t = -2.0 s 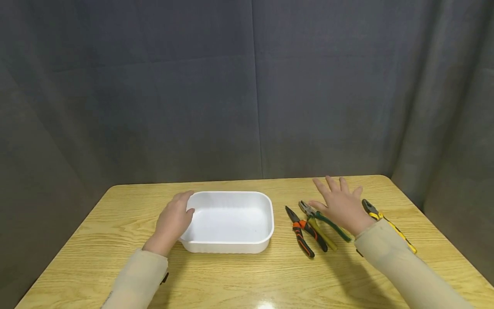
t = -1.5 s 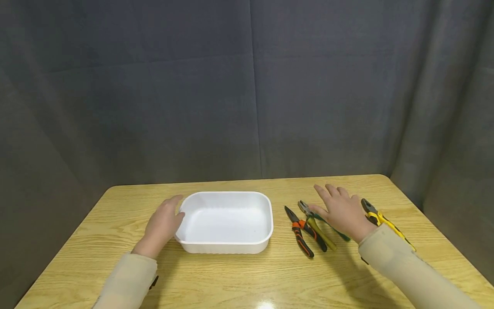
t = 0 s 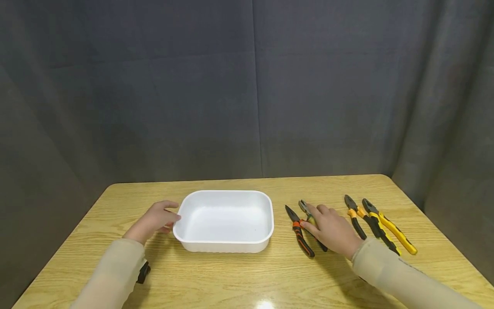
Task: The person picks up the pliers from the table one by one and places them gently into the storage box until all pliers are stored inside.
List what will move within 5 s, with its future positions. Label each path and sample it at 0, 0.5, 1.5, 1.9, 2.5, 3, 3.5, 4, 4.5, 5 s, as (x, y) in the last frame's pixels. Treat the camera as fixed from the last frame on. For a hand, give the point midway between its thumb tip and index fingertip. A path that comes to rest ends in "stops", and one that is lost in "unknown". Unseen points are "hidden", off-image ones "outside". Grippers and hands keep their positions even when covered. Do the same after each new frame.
orange and black needle-nose pliers: (299, 225) (299, 225) (299, 225) (300, 223) (301, 224) (300, 224) (300, 221) (300, 220) (304, 208) (300, 200)
right hand: (301, 211) (299, 210) (291, 226) (290, 227) (289, 226) (291, 224) (291, 223) (292, 220) (296, 210) (295, 203)

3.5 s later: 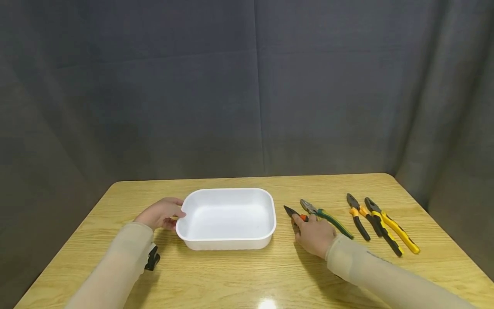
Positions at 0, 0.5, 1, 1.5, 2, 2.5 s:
orange and black needle-nose pliers: (302, 220) (302, 218) (305, 206) (302, 198) (291, 193) (283, 192)
right hand: (293, 221) (294, 218) (298, 209) (296, 201) (288, 199) (279, 200)

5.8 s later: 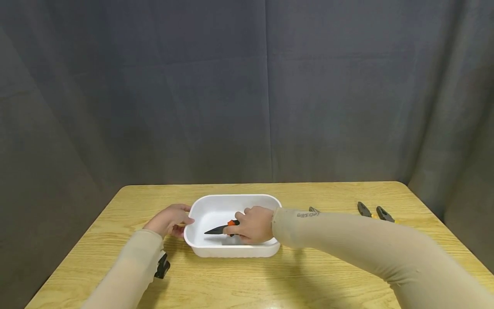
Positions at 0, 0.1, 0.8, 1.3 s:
orange and black needle-nose pliers: (232, 227) (231, 226) (230, 234) (231, 238)

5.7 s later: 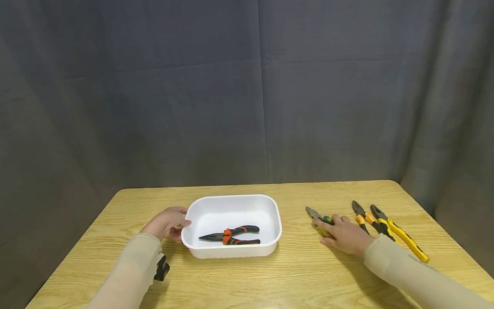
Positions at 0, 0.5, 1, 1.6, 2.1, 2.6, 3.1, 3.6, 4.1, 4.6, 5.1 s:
green and yellow combination pliers: (325, 223) (326, 222) (325, 222) (326, 222) (326, 219) (327, 218) (329, 215) (328, 213) (328, 209) (326, 204) (322, 204)
right hand: (313, 228) (313, 227) (313, 227) (315, 224) (316, 223) (319, 221) (322, 217) (321, 215) (321, 212) (320, 207) (316, 208)

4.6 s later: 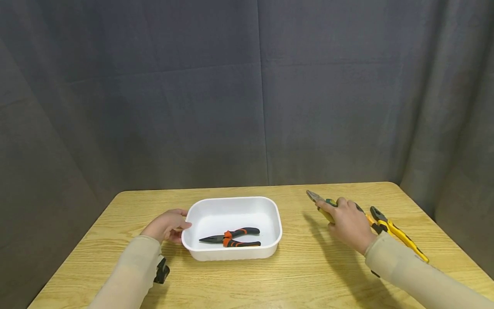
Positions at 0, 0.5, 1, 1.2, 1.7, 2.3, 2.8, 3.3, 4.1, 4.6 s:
green and yellow combination pliers: (326, 206) (322, 205) (315, 204) (310, 203) (302, 199) (293, 200) (285, 201) (277, 203) (262, 201) (253, 202)
right hand: (321, 209) (316, 209) (309, 207) (306, 207) (298, 204) (290, 204) (283, 206) (275, 209) (263, 207) (255, 207)

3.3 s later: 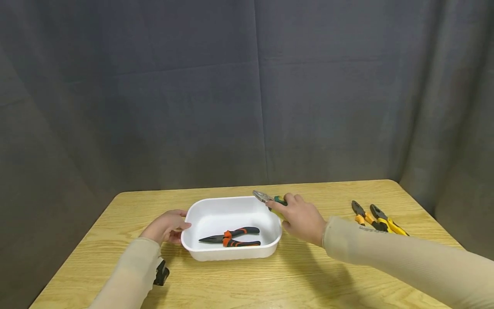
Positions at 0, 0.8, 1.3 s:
green and yellow combination pliers: (276, 203) (262, 200) (253, 202)
right hand: (275, 208) (263, 207) (255, 207)

